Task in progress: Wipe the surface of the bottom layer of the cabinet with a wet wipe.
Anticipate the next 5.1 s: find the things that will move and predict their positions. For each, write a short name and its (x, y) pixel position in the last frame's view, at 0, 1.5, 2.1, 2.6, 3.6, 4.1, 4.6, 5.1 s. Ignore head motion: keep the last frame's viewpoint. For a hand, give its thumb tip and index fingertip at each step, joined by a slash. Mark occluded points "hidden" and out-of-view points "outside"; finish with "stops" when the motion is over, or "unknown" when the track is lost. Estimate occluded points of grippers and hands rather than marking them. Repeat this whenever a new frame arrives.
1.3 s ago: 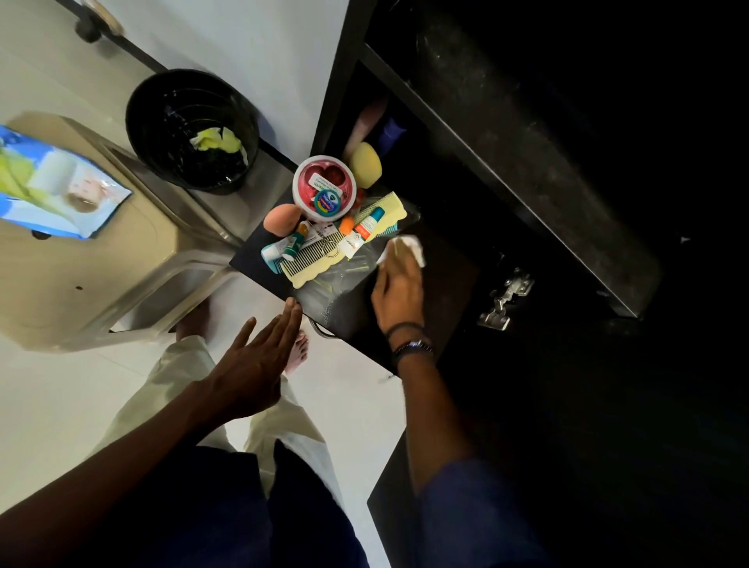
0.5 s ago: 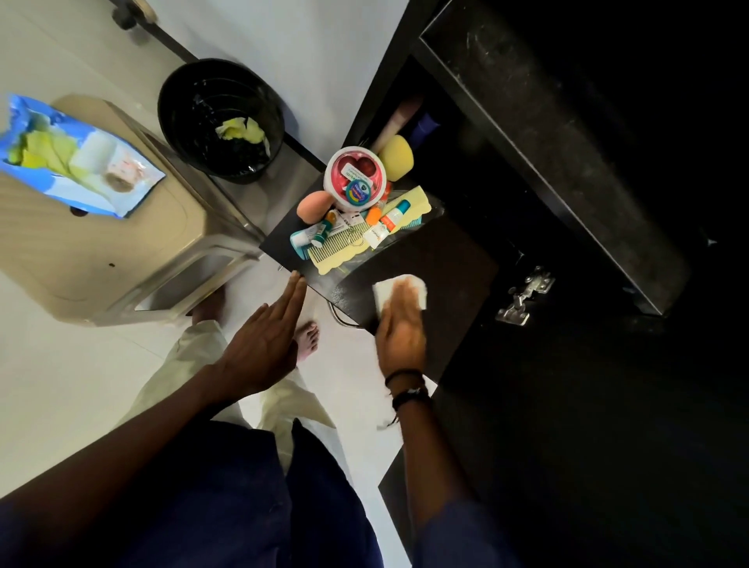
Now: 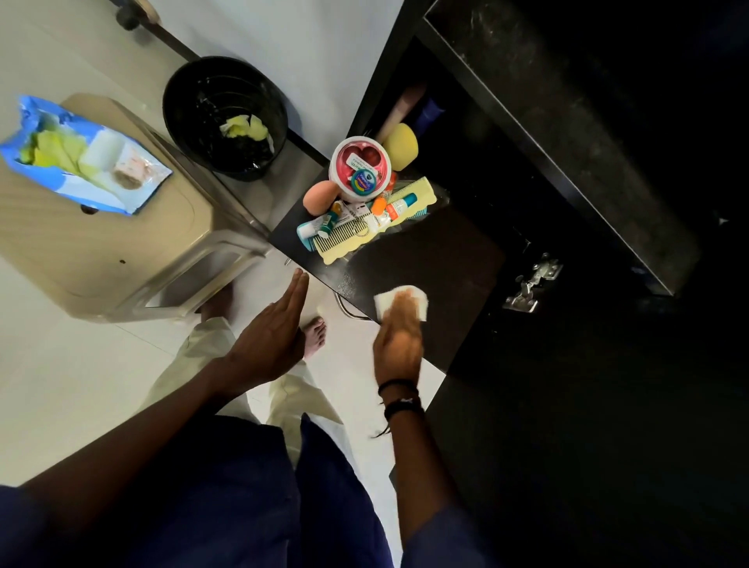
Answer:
white-yellow wet wipe: (401, 303) (485, 259) (489, 221) (466, 204) (362, 283) (372, 270) (503, 234) (435, 330)
pale yellow comb: (372, 223) (372, 223) (372, 223) (372, 223) (346, 244) (381, 228) stops
left hand: (307, 329)/(300, 273) (334, 337)/(360, 285) (332, 339)/(358, 283) (328, 335)/(350, 278) (301, 285)/(273, 241) (318, 306)/(295, 254) (320, 321)/(302, 266) (324, 322)/(312, 270)
right hand: (388, 315)/(399, 293) (450, 260)/(482, 266) (460, 219)/(485, 211) (449, 214)/(465, 189) (344, 309)/(352, 278) (354, 298)/(366, 270) (481, 231)/(507, 227) (423, 335)/(436, 318)

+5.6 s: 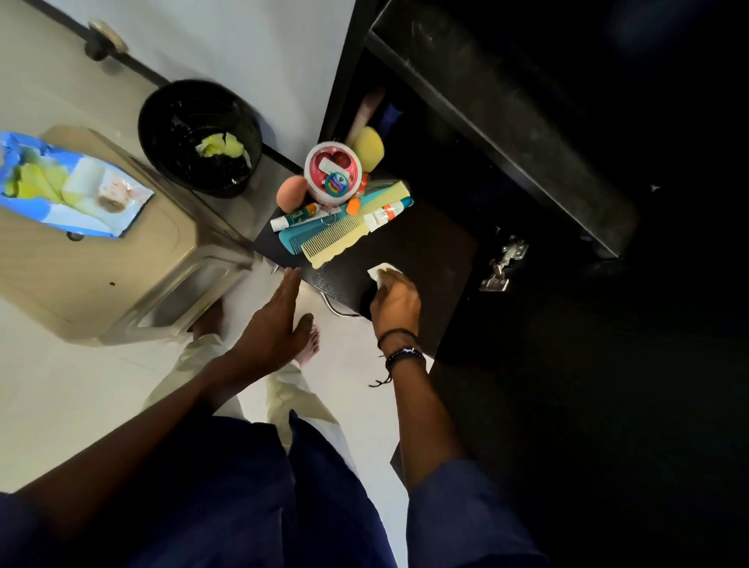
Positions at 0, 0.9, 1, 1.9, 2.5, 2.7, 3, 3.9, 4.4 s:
white-yellow wet wipe: (384, 275) (477, 70) (489, 68) stops
pink lotion bottle: (365, 112) (365, 112) (365, 112) (445, 178) (497, 221) (498, 223) (501, 223) (483, 217) (483, 217)
dark blue bottle: (389, 119) (389, 119) (389, 119) (454, 193) (494, 236) (494, 235) (497, 234) (496, 227) (496, 227)
yellow bottle with white cap: (367, 149) (367, 149) (367, 149) (367, 149) (367, 149) (367, 149) (367, 149) (401, 196) (426, 208)
left hand: (308, 318)/(295, 268) (360, 188)/(370, 136) (368, 174)/(378, 124) (415, 143)/(410, 151) (485, 233)/(485, 227) (488, 236)/(488, 230) (488, 237)/(493, 227) (370, 242)/(386, 193) (365, 253)/(385, 210)
right hand: (385, 291)/(380, 272) (490, 87)/(501, 49) (487, 103)/(493, 74) (424, 152)/(422, 157) (513, 233)/(510, 240) (513, 235)/(508, 246) (507, 236)/(506, 247) (402, 215)/(423, 209) (424, 231)/(430, 242)

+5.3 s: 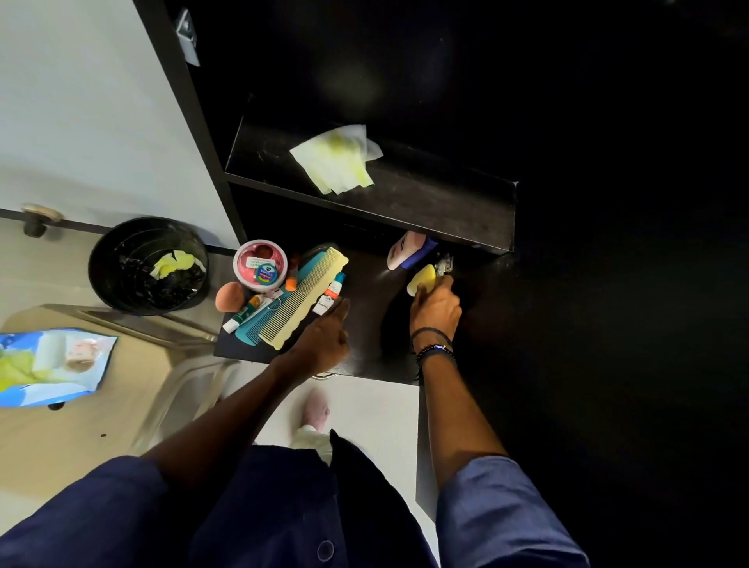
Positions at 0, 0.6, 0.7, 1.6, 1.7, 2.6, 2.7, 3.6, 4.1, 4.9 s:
round pink and white jar: (260, 265) (260, 265) (260, 265) (316, 281) (354, 292) (414, 304) stops
small round blue tin: (266, 274) (266, 274) (266, 274) (322, 293) (359, 304) (409, 319) (409, 319) (418, 353) stops
peach oval bottle: (229, 297) (229, 297) (234, 296) (269, 282) (295, 270) (413, 275) (412, 275) (395, 275) stops
pale yellow comb: (303, 299) (303, 299) (303, 299) (303, 299) (303, 299) (303, 299) (303, 299) (303, 299) (303, 299) (349, 298)
teal comb: (279, 302) (279, 302) (279, 302) (279, 302) (279, 302) (279, 302) (279, 302) (279, 302) (279, 302) (336, 298)
white tube with teal cap: (329, 294) (329, 294) (329, 294) (329, 294) (329, 294) (329, 294) (329, 294) (329, 294) (330, 295) (360, 320)
small green lip balm: (242, 314) (242, 314) (242, 314) (242, 314) (242, 314) (242, 314) (242, 314) hidden hidden (336, 315)
red and white ointment tube: (262, 305) (262, 305) (262, 305) (262, 305) (262, 305) (262, 305) (262, 305) (273, 298) (263, 293) (339, 303)
orange lip balm stick: (291, 274) (291, 274) (291, 274) (314, 261) (317, 259) (294, 228) stops
left hand: (341, 329)/(345, 295) (270, 321)/(264, 278) (250, 316)/(240, 272) (273, 296)/(277, 263) (298, 292)/(303, 262) (405, 282)/(405, 265) (403, 283)/(402, 264) (271, 319)/(263, 285) (251, 311)/(246, 287) (337, 329)/(336, 311)
right hand: (427, 288)/(439, 285) (322, 305)/(334, 283) (292, 309)/(305, 275) (305, 303)/(337, 259) (337, 310)/(373, 272) (406, 325)/(423, 298) (403, 325)/(422, 299) (323, 308)/(342, 307) (325, 309)/(336, 317) (359, 335)/(365, 335)

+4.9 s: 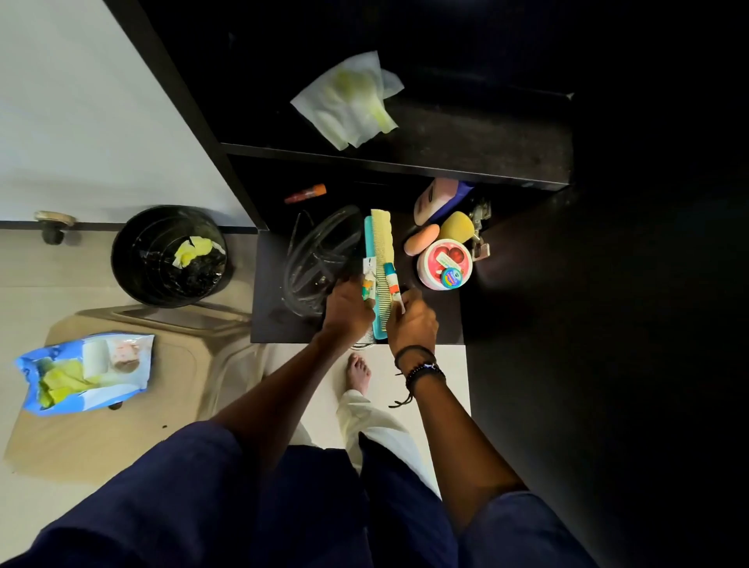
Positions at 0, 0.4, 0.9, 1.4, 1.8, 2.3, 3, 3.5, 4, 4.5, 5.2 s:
white-yellow wet wipe: (348, 101) (348, 101) (348, 101) (348, 101) (348, 101) (348, 101) (348, 101) (348, 101) (315, 223) (347, 296) (275, 309)
pale yellow comb: (383, 267) (409, 260) (409, 269) stops
teal comb: (371, 272) (401, 265) (400, 267) (398, 260) (389, 263) stops
white tube with teal cap: (393, 286) (420, 291) stops
small green lip balm: (367, 285) (403, 293) (390, 293) (385, 301) stops
red and white ointment tube: (369, 271) (380, 274) (394, 278) stops
orange lip balm stick: (305, 193) (305, 193) (305, 193) (305, 193) (305, 193) (324, 204) (415, 242) (410, 241) stops
left hand: (370, 298)/(365, 279) (408, 300)/(398, 268) (396, 312)/(380, 283) (384, 317)/(375, 279) (325, 248)/(319, 196) (318, 218)/(316, 202) (395, 256)/(400, 235) (318, 266)/(322, 255) (249, 337)/(259, 325) (244, 351)/(246, 345) (217, 346)/(223, 336)
right hand: (394, 301)/(400, 300) (427, 312)/(431, 307) (433, 309)/(436, 306) (417, 314)/(423, 299) (381, 303)/(389, 277) (397, 306)/(407, 280) (413, 299)/(425, 276) (335, 157)/(368, 109) (308, 252)/(306, 238) (318, 320)/(334, 299) (240, 344)/(268, 299)

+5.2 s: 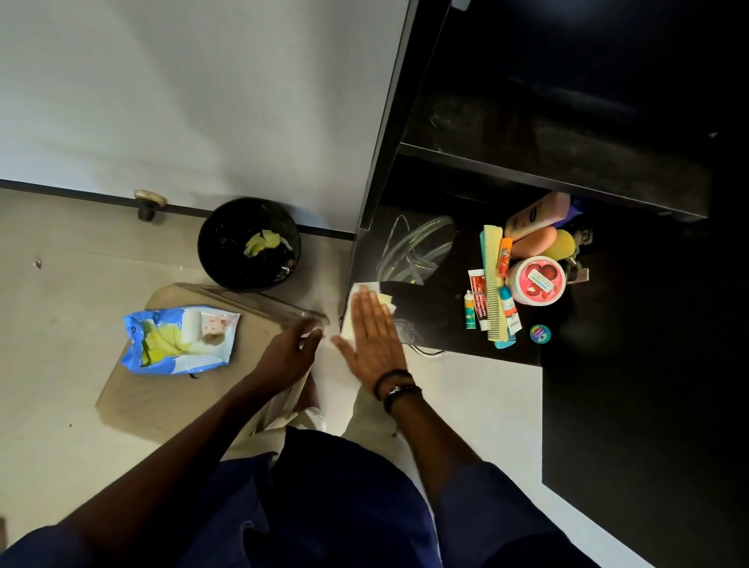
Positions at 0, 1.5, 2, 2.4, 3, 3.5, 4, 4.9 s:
white-yellow wet wipe: (366, 305) (389, 301) (425, 298) (458, 244) (392, 301) (410, 264) (443, 208) (397, 215)
left hand: (320, 330)/(320, 322) (329, 329)/(333, 332) (343, 313)/(346, 315) (350, 306)/(352, 302) (348, 307)/(353, 312) (346, 309)/(350, 313) (338, 315)/(345, 319) (335, 317)/(341, 320)
right hand: (337, 332)/(363, 293) (355, 322)/(377, 293) (393, 302)/(423, 279) (429, 245)/(460, 233) (370, 342)/(379, 307) (371, 310)/(393, 276) (411, 226)/(435, 202) (360, 255)/(381, 218)

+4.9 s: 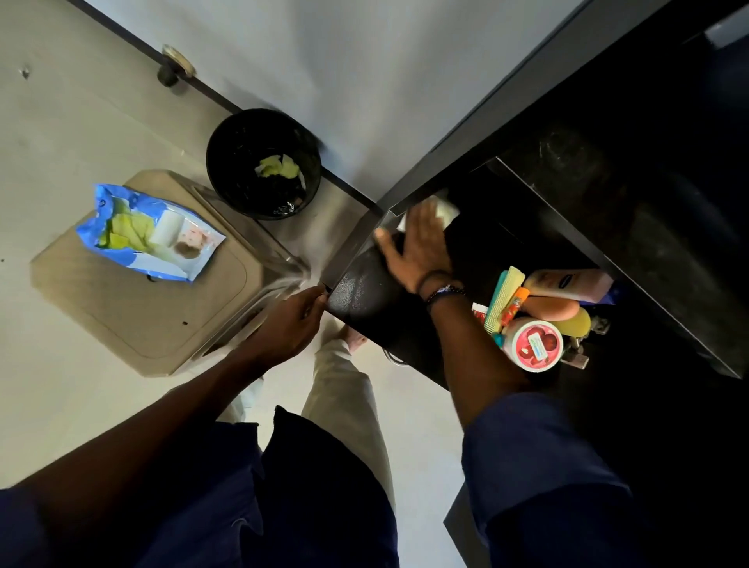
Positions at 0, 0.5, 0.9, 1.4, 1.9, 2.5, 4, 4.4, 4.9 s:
white-yellow wet wipe: (431, 214) (388, 227) (357, 330) (374, 347) (376, 348) (372, 343) (387, 329) (447, 311) (403, 323)
left hand: (324, 293)/(328, 298) (316, 303)/(317, 298) (322, 306)/(325, 315) (326, 320)/(331, 300) (366, 337)/(366, 342) (367, 339)/(359, 335) (341, 340)/(349, 337) (327, 314)/(333, 306) (311, 289)/(326, 294)
right hand: (377, 240)/(415, 211) (356, 262)/(376, 222) (323, 374)/(346, 335) (344, 372)/(361, 347) (344, 382)/(363, 350) (351, 386)/(369, 351) (396, 325)/(421, 304) (411, 306)/(449, 298) (349, 342)/(380, 317)

